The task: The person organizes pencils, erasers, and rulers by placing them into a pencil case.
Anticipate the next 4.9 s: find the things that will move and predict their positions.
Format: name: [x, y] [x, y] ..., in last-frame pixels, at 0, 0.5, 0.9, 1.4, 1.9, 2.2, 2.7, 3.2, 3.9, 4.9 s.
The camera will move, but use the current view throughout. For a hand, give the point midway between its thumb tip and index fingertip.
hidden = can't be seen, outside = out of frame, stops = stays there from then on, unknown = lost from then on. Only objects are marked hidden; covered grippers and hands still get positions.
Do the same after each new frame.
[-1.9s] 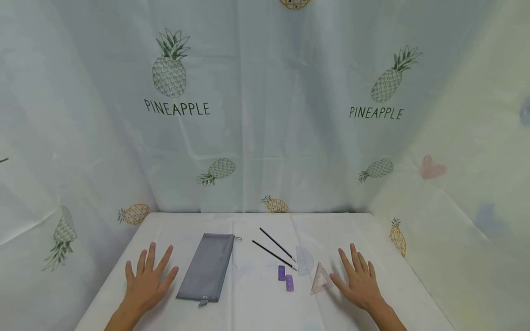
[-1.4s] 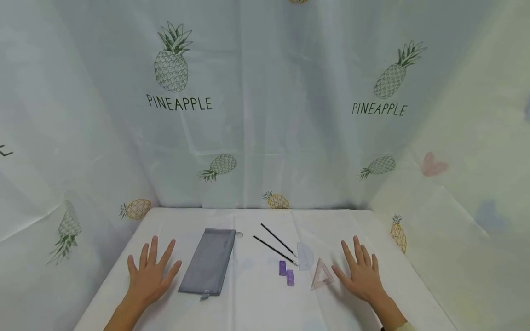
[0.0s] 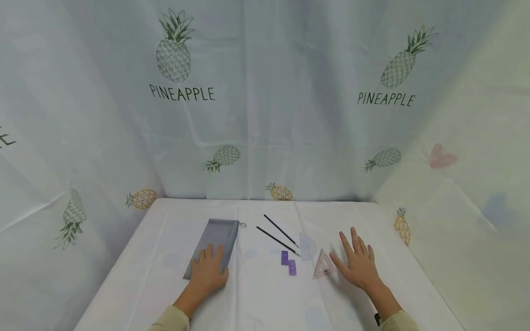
black pencil: [277, 240] [277, 240] [277, 240] [277, 239] [280, 235] [282, 232] [266, 238] [247, 250] [232, 251] [215, 242]
left hand: [223, 261] [217, 263] [217, 263] [216, 262] [215, 260] [215, 259] [213, 254] stops
right hand: [340, 247] [323, 243] [303, 247] [294, 256] [296, 254] [296, 252] [278, 262] [257, 275] [239, 272] [215, 259]

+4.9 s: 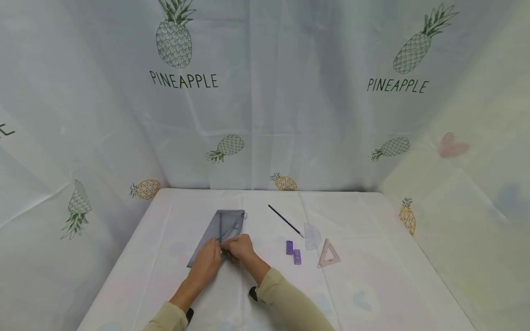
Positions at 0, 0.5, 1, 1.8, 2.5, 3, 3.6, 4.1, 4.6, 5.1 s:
black pencil: [286, 221] [286, 221] [286, 221] [286, 221] [286, 221] [286, 221] [285, 221] [286, 221] [278, 213] [264, 222]
right hand: [220, 250] [217, 252] [219, 250] [238, 245] [282, 224] [292, 223] [293, 233] [293, 234] [282, 228] [265, 237]

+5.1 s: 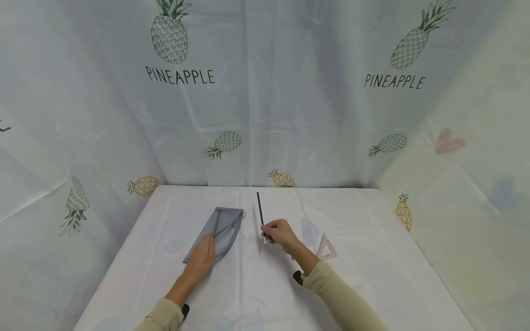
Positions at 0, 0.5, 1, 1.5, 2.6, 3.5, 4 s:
black pencil: [262, 218] [247, 237] [239, 243] [232, 242] [218, 231] hidden hidden
right hand: [262, 234] [245, 255] [238, 259] [231, 248] [215, 246] [226, 241] [239, 258]

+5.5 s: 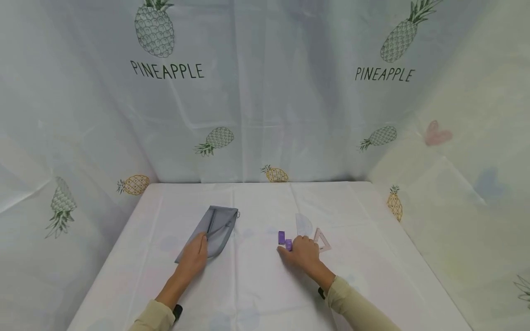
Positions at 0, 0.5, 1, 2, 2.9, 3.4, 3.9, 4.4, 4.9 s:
light purple eraser: [288, 246] [287, 244] [283, 239] [248, 234] [214, 243] stops
right hand: [290, 254] [290, 255] [289, 248] [250, 245] [219, 249] [214, 247] [218, 244] [220, 235] [227, 248]

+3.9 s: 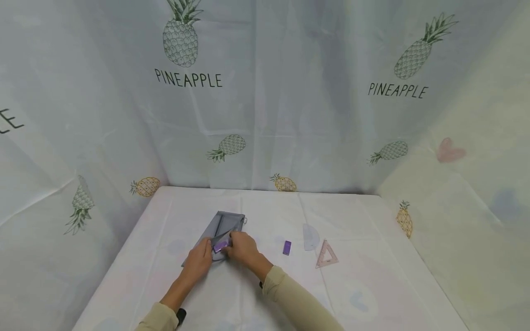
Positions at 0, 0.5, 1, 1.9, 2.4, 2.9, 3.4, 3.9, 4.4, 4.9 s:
dark purple eraser: [287, 247] [287, 247] [287, 247] [287, 247] [288, 247] [283, 248] [271, 243] [250, 237] [236, 233] [231, 233]
right hand: [227, 249] [229, 240] [236, 253] [279, 247] [288, 254] [285, 256] [272, 252] [251, 245] [235, 241] [230, 240]

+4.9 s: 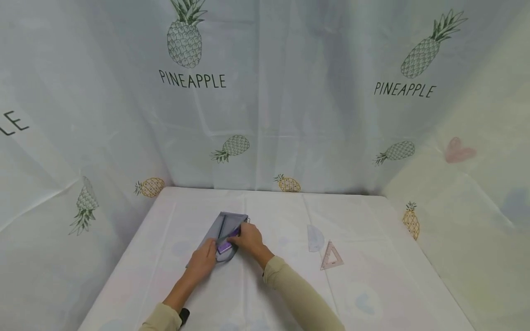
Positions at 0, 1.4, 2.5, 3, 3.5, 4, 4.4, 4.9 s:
clear plastic protractor: [315, 238] [315, 238] [315, 238] [315, 238] [314, 240] [294, 244] [282, 243] [257, 242]
right hand: [233, 241] [247, 246] [311, 241] [318, 241] [312, 240] [297, 237] [286, 235] [261, 235]

